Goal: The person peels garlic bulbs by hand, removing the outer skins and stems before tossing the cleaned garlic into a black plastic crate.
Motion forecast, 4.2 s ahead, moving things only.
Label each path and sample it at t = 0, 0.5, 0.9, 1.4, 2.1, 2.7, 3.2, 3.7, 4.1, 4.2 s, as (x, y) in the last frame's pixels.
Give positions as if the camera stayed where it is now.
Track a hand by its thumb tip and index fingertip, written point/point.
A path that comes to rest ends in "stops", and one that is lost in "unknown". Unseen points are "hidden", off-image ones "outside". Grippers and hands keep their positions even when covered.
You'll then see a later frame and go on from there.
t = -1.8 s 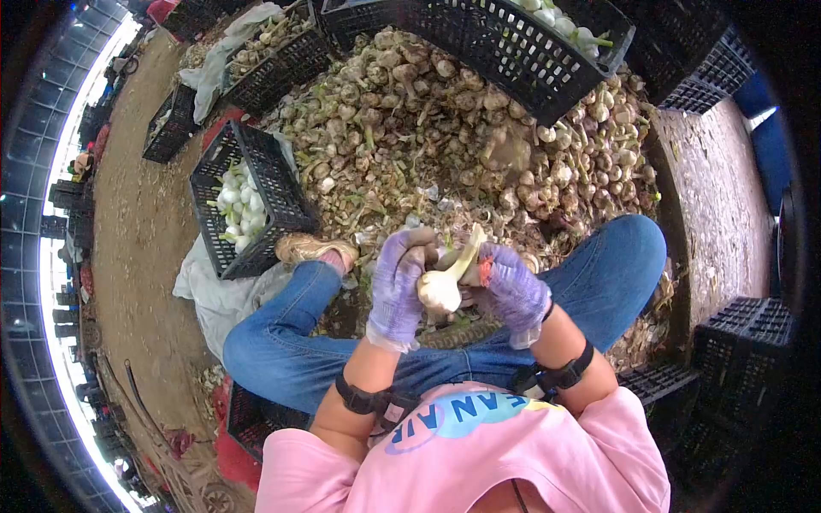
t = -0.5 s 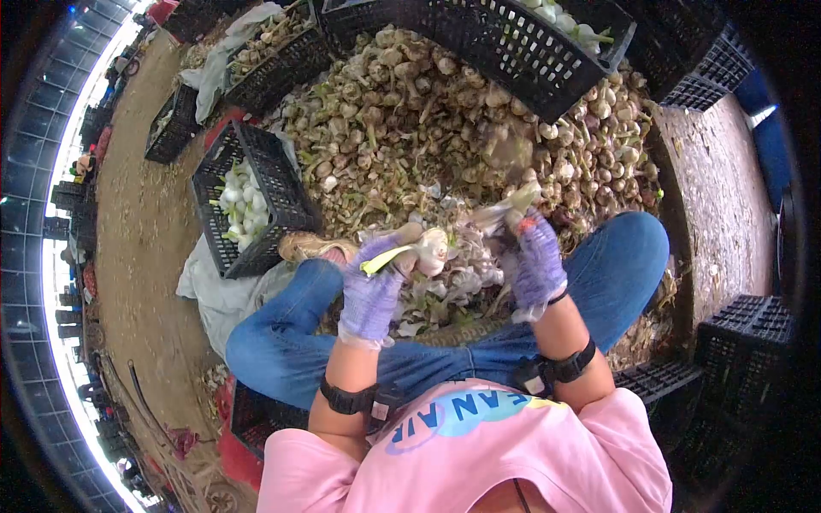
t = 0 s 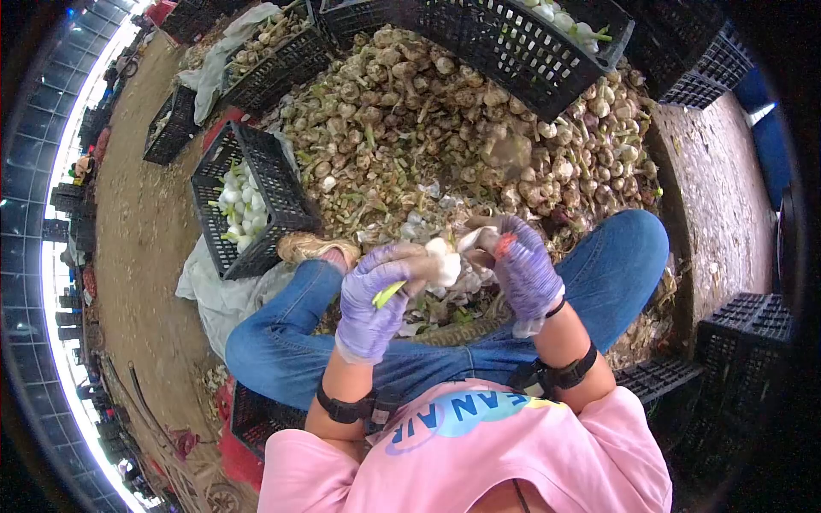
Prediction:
garlic bulb with green stem: (440, 263) (427, 294) (427, 297) (421, 286) (434, 251) (441, 239) hidden hidden hidden hidden
small purplish garlic bulb with long stem: hidden hidden hidden hidden hidden hidden hidden hidden (450, 157) (450, 196)
left hand: (426, 280)/(428, 267) (408, 292)/(418, 259) (408, 289)/(414, 268) (402, 270)/(411, 251) (413, 259)/(412, 245) (426, 240)/(422, 230) (442, 40)/(438, 29) (435, 134)/(432, 123) (463, 162)/(450, 143) (465, 216)/(442, 183)
right hand: (485, 237)/(476, 223) (470, 275)/(445, 261) (460, 284)/(447, 265) (447, 288)/(442, 268) (450, 274)/(455, 243) (461, 247)/(456, 232) (480, 218)/(473, 212) (480, 199)/(476, 202) (479, 206)/(472, 193) (493, 207)/(468, 200)

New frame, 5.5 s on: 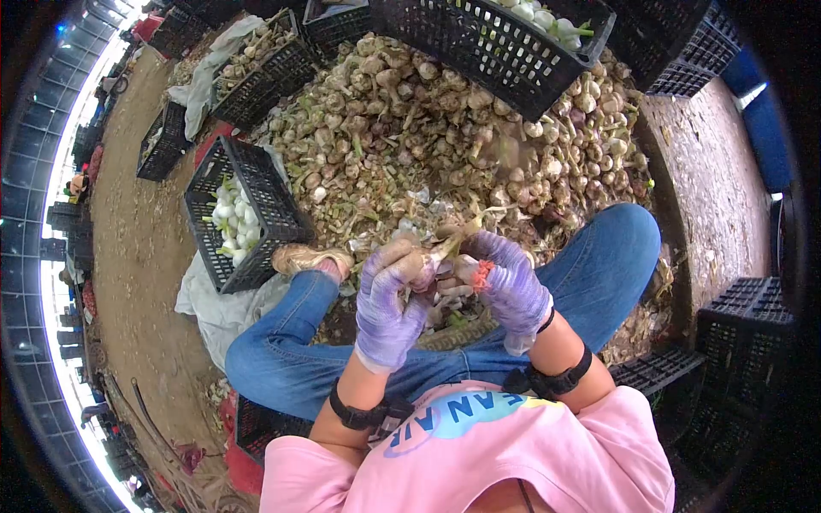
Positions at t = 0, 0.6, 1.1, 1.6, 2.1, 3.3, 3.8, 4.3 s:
small purplish garlic bulb with long stem: (426, 268) (430, 272) (433, 273) (425, 268) (399, 276) (414, 252) (432, 266) (434, 269)
left hand: (431, 281)/(419, 266) (435, 286)/(423, 263) (438, 284)/(428, 259) (442, 293)/(411, 250) (408, 301)/(391, 251) (423, 261)/(401, 226) (446, 299)/(418, 241) (434, 290)/(429, 246)
right hand: (464, 264)/(443, 237) (453, 261)/(446, 236) (458, 261)/(444, 236) (466, 261)/(448, 248) (532, 220)/(532, 181) (508, 224)/(496, 199) (474, 261)/(458, 244) (462, 262)/(453, 251)

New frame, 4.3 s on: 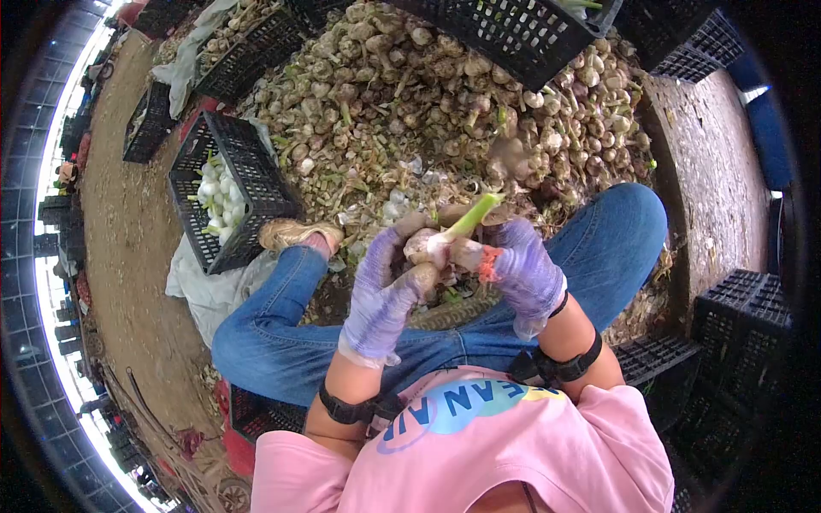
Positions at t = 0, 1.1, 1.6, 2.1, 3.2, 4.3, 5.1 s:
small purplish garlic bulb with long stem: (428, 249) (426, 252) (430, 247) (421, 238) (419, 237) (415, 127) (393, 277)
left hand: (429, 274)/(422, 222) (412, 248)/(428, 230) (403, 224)/(438, 227) (422, 249)/(429, 214) (399, 243)/(396, 224) (414, 127)/(411, 115) (438, 285)/(415, 225)
right hand: (460, 242)/(449, 229) (460, 258)/(447, 235) (461, 259)/(445, 241) (512, 237)/(455, 234) (492, 193)/(483, 184) (475, 170)/(461, 181) (442, 236)/(433, 219)

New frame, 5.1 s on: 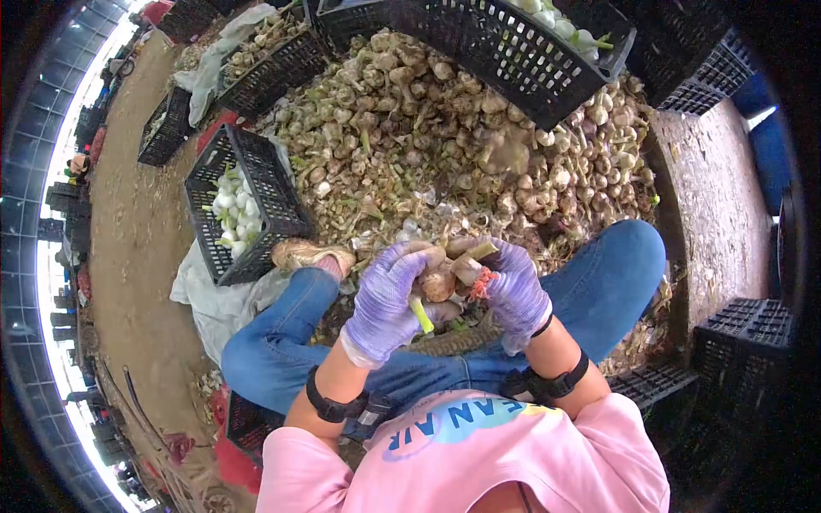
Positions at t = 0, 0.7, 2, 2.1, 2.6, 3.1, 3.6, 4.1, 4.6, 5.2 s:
small purplish garlic bulb with long stem: (413, 303) (403, 313) (384, 285) (383, 282) (427, 161) hidden hidden hidden hidden hidden
round garlic bulb with stem: (437, 282) (428, 287) (400, 247) (393, 244) (449, 130) hidden hidden hidden hidden hidden
garlic bulb with short stem: hidden hidden hidden hidden hidden hidden (432, 162) (449, 256) (435, 287) (439, 279)
left hand: (454, 312)/(437, 256) (448, 319)/(426, 262) (365, 254)/(374, 227) (358, 247)/(374, 224) (407, 112)/(424, 114) (409, 133)/(403, 131) (434, 154)/(428, 148) (459, 290)/(443, 233) (449, 317)/(434, 265) (412, 261)/(428, 254)
right hand: (461, 267)/(452, 251) (455, 285)/(435, 272) (588, 226)/(559, 207) (596, 224)/(562, 195) (480, 245)/(466, 233) (472, 241)/(468, 223) (473, 227)/(475, 211) (467, 250)/(461, 231) (464, 278)/(455, 276) (471, 275)/(450, 264)

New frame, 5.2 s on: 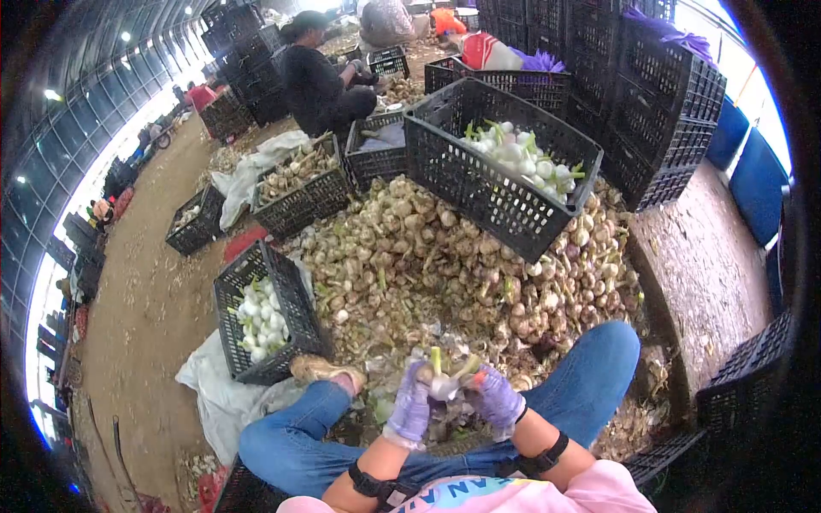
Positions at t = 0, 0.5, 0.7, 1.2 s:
garlic bulb with short stem: (441, 386) (434, 372) (434, 368) (419, 364)
left hand: (420, 373)/(433, 369) (433, 373)/(433, 357) (415, 376)/(417, 363) (397, 367)/(394, 348)
right hand: (466, 380)/(450, 375) (497, 365)/(460, 371) (501, 358)/(481, 361) (464, 387)/(463, 357)

